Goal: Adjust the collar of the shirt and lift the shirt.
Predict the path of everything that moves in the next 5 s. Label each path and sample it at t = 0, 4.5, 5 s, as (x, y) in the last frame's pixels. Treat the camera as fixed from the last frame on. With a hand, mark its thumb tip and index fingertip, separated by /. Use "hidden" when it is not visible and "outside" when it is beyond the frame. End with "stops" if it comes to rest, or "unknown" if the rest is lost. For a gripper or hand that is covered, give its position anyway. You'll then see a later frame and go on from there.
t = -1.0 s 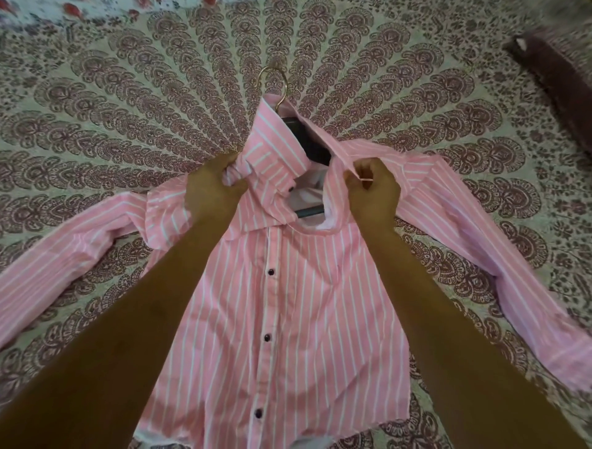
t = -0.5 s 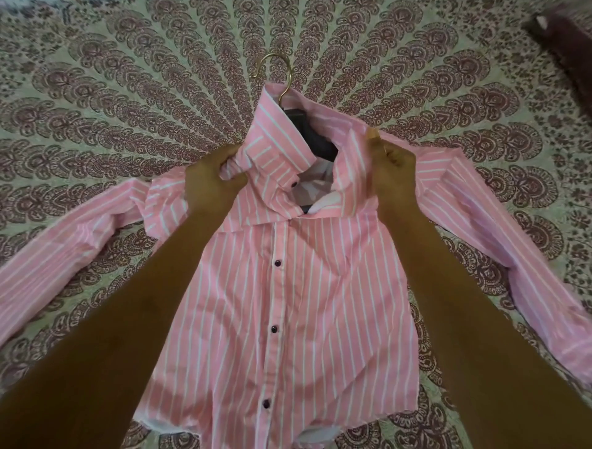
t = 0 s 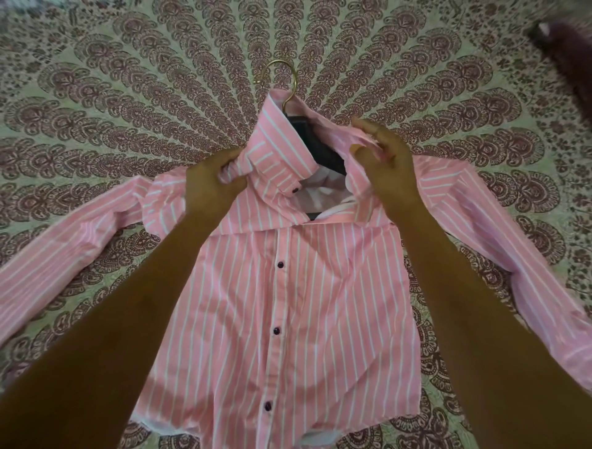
pink striped shirt: (291, 280) (280, 294) (278, 296)
black hanger with gold hook: (306, 135) (295, 182) (295, 192)
left hand: (249, 179)/(244, 152) (258, 174)/(259, 172) unknown
right hand: (354, 148)/(352, 124) (329, 161)/(329, 172) (328, 171)/(341, 194)

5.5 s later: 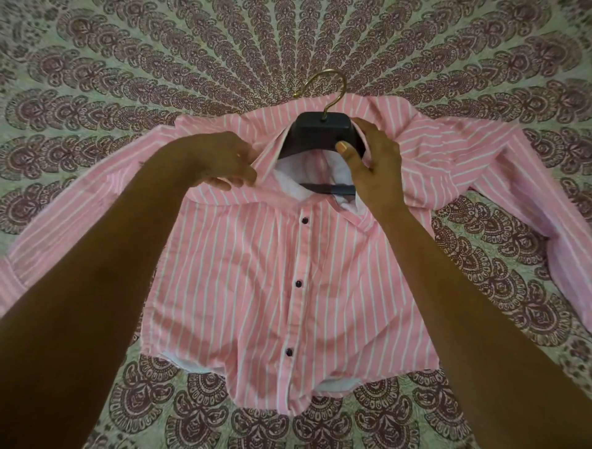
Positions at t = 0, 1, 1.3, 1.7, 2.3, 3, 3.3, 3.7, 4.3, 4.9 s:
black hanger with gold hook: (322, 130) (324, 126) (325, 126) (324, 130) (324, 134) (323, 148) (321, 155) (321, 163) (329, 128) hidden
left hand: (253, 182)/(259, 176) (263, 187)/(269, 178) (264, 191)/(280, 182) (273, 151)/(259, 148) (251, 128)/(262, 135) (272, 121)/(268, 154) (278, 133)/(282, 150) (268, 148)/(255, 158) (285, 165)/(283, 137) unknown
right hand: (344, 138)/(349, 121) (341, 137)/(350, 122) (340, 137)/(350, 124) (342, 139)/(350, 127) (343, 147)/(350, 131) (343, 158)/(350, 141) (342, 168)/(348, 148) (344, 176)/(353, 156) (358, 149)/(375, 142) unknown

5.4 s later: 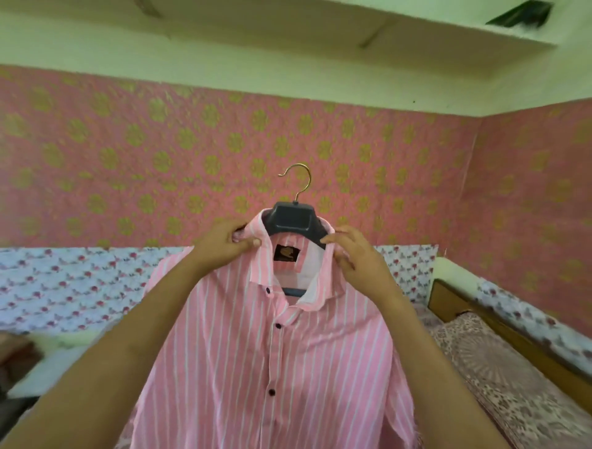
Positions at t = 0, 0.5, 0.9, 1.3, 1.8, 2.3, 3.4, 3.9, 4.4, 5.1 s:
pink striped shirt: (276, 361) (256, 358) (229, 363) (248, 359) (296, 360) (313, 366) (305, 396) (287, 379) (272, 380) (287, 372)
black hanger with gold hook: (293, 218) (271, 191) (265, 200) (280, 202) (318, 205) (338, 214) (318, 226) (305, 208) (294, 212) (285, 206)
left hand: (262, 239)/(258, 236) (230, 215)/(224, 219) (221, 222)/(217, 226) (237, 220)/(231, 230) (207, 241)/(227, 241) (218, 232)/(219, 240) (215, 257)/(224, 244) (250, 246)/(257, 228) (241, 242)/(248, 229) (239, 244)/(248, 228)
right hand: (341, 253)/(322, 240) (321, 207)/(317, 198) (300, 221)/(312, 208) (310, 236)/(335, 230) (351, 236)/(374, 241) (372, 243)/(396, 248) (356, 258)/(373, 243) (376, 260)/(397, 249) (421, 276)/(417, 296) (441, 262)/(438, 279)

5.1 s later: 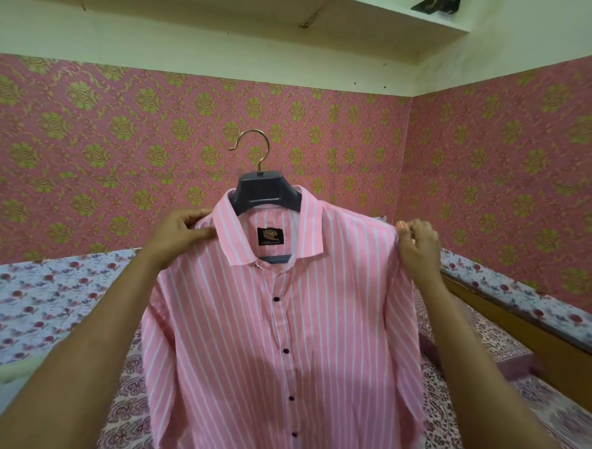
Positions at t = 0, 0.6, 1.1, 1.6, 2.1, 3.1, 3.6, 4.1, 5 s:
pink striped shirt: (284, 341) (273, 347) (273, 354) (364, 416) hidden hidden hidden hidden hidden
black hanger with gold hook: (261, 188) (271, 199) (286, 205) (415, 240) hidden hidden hidden hidden hidden
left hand: (218, 231)/(226, 213) (225, 238)/(231, 220) (236, 241)/(240, 228) (341, 271)/(352, 251) unknown
right hand: (402, 223)/(402, 238) (374, 220)/(370, 225) (310, 238)/(331, 221) (441, 286)/(477, 279) unknown

